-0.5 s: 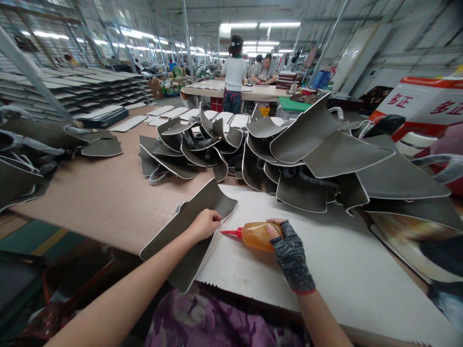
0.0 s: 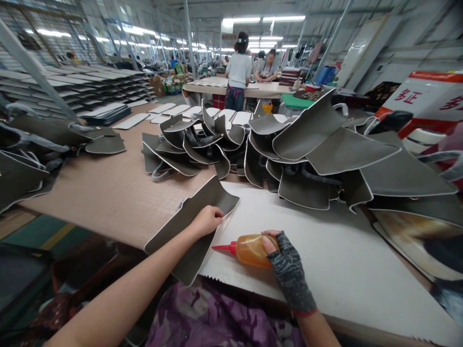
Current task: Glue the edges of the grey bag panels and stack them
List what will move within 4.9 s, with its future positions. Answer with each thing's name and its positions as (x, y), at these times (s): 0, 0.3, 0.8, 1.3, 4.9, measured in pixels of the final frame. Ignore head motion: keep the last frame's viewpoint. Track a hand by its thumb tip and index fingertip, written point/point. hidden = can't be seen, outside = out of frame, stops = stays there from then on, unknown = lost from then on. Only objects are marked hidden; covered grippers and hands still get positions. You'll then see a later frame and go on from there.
amber glue bottle with red nozzle: (252, 251) (249, 261) (277, 248) (284, 236) hidden
grey bag panel with white edges: (18, 178) (18, 178) (18, 178) (18, 178) (69, 185)
left hand: (220, 221)/(226, 221) (221, 221)/(226, 221) (224, 218)/(226, 221) (231, 218)/(233, 209) outside/(5, 161)
right hand: (267, 239)/(266, 236) (264, 248)/(261, 245) (286, 234)/(276, 234) (295, 235)/(280, 226) unknown

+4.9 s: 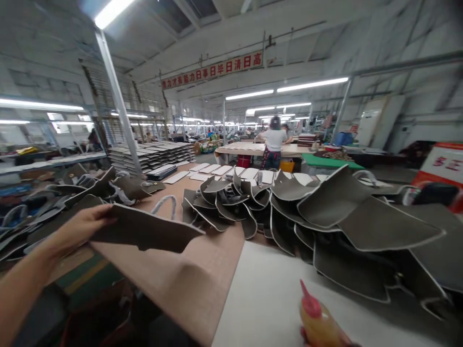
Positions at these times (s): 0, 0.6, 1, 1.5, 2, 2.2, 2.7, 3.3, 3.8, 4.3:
amber glue bottle with red nozzle: hidden (322, 327) (323, 328) (322, 326) (342, 325) (351, 325) (327, 311) (324, 299) (322, 309) (319, 334)
grey bag panel with white edges: (147, 229) (195, 268) (181, 247) (228, 275) (238, 296) stops
left hand: (121, 218)/(124, 210) (241, 276)/(243, 262) (167, 256)/(164, 261) (236, 288)/(241, 293) (270, 308)/(259, 298) (268, 303)/(260, 298) (260, 291)/(259, 300) (262, 293)/(260, 299) stops

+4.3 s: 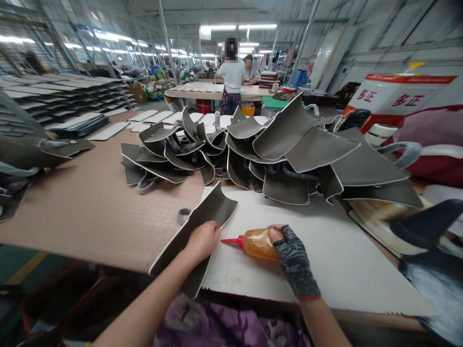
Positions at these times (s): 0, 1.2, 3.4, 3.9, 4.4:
amber glue bottle with red nozzle: (260, 244) (289, 240) hidden hidden (273, 237)
grey bag panel with white edges: hidden hidden outside outside (121, 223)
left hand: (218, 230)/(217, 234) (217, 235)/(220, 233) outside outside (101, 216)/(109, 211)
right hand: (273, 231)/(271, 230) (292, 236)/(281, 233) unknown

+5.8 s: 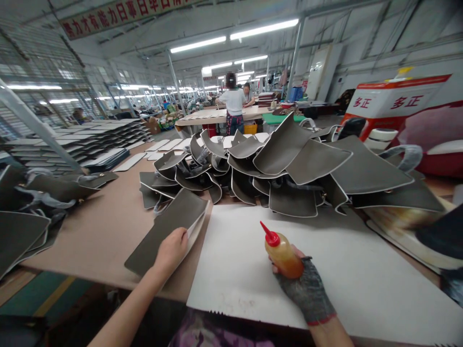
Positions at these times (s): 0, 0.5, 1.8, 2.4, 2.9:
amber glue bottle with red nozzle: (283, 254) (288, 257) (269, 236) (267, 257) (265, 279)
grey bag panel with white edges: (166, 233) (198, 263) (197, 264) (197, 263) (199, 261)
left hand: (187, 234)/(189, 237) (223, 258)/(225, 255) (228, 245)/(228, 249) stops
right hand: (290, 248)/(287, 244) (303, 243)/(297, 237) (281, 227)/(279, 225) (278, 243)/(276, 243) (278, 262)/(274, 262)

